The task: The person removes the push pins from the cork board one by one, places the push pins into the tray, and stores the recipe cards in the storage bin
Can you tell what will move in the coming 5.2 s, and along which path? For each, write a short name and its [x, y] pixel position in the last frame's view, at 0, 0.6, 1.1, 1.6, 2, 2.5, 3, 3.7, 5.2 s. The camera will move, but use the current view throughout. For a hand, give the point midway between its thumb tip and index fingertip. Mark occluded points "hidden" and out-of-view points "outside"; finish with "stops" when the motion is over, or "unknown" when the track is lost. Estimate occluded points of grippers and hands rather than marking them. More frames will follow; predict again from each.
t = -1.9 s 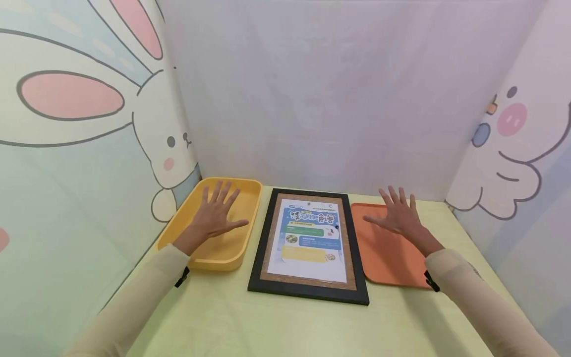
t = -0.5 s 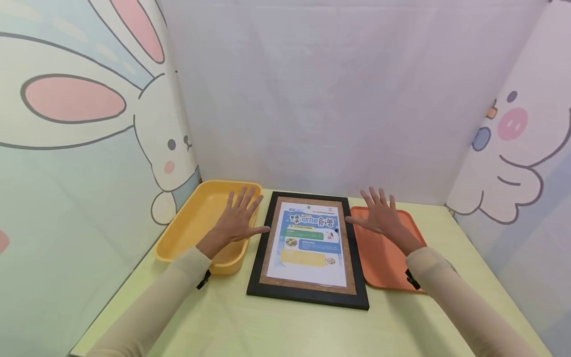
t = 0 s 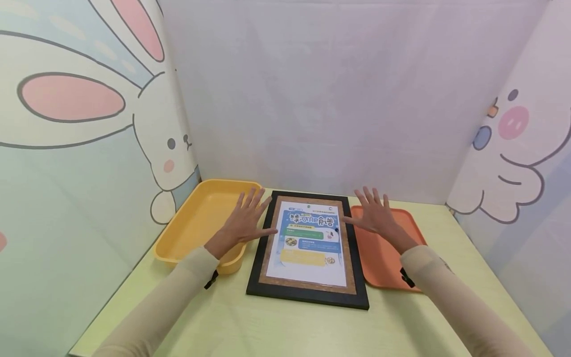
left hand: [272, 216] [284, 221] [289, 228] [292, 231] [292, 233] stops
right hand: [353, 206] [345, 208] [340, 209] [335, 210] [333, 210] [328, 212] [326, 212] [323, 210] [316, 209]

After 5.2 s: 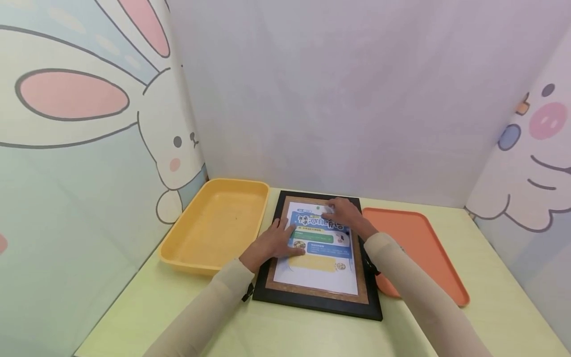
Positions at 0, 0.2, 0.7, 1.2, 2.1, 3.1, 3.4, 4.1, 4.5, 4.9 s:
green push pin: [318, 207] [318, 207] [318, 207] [319, 207] [319, 207] [319, 208] [323, 205] [333, 201] [341, 201] [350, 202]
right hand: [325, 211] [324, 211] [321, 209] [319, 208] [319, 210] [320, 208] [324, 206] [334, 203] [343, 203] [352, 204]

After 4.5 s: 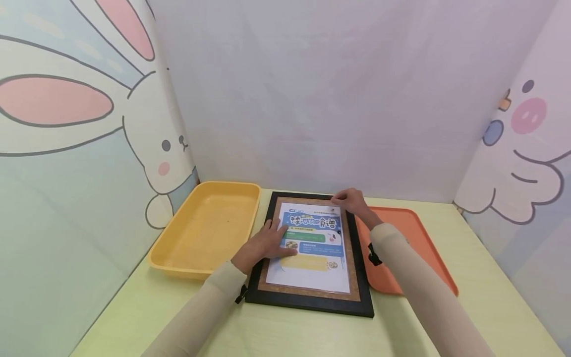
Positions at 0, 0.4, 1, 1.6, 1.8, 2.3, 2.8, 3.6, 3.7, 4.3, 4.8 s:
green push pin: [332, 200] [341, 201] [352, 205] [355, 209] [356, 210] [357, 214] [357, 215] hidden hidden hidden hidden
right hand: [334, 202] [343, 203] [355, 206] [360, 211] [361, 213] [361, 215] [361, 216] [360, 214] [359, 213] [352, 210] [344, 211]

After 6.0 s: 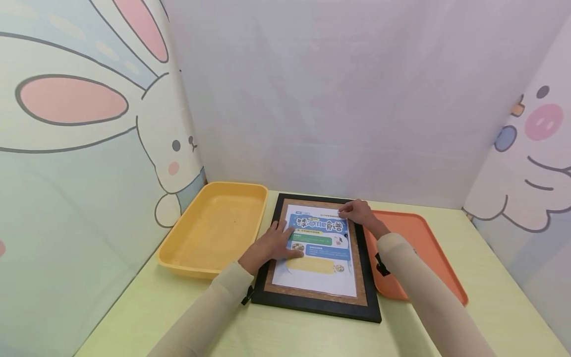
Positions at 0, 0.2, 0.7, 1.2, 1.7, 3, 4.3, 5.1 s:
yellow push pin: [339, 212] [339, 212] [340, 212] [340, 212] [339, 213] [348, 212] [365, 219] [364, 223]
right hand: [341, 214] [341, 214] [342, 215] [342, 216] [341, 216] [351, 215] [370, 224] [369, 227]

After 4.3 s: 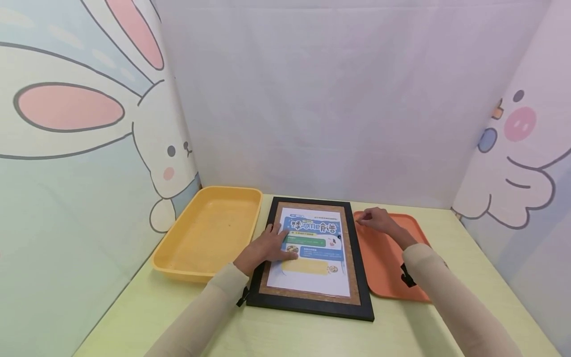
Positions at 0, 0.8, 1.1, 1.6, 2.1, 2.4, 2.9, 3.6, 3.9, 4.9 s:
right hand: [362, 224] [361, 227] [362, 228] [363, 228] [359, 230] [357, 232] [352, 235] [345, 237] [342, 238] [341, 240]

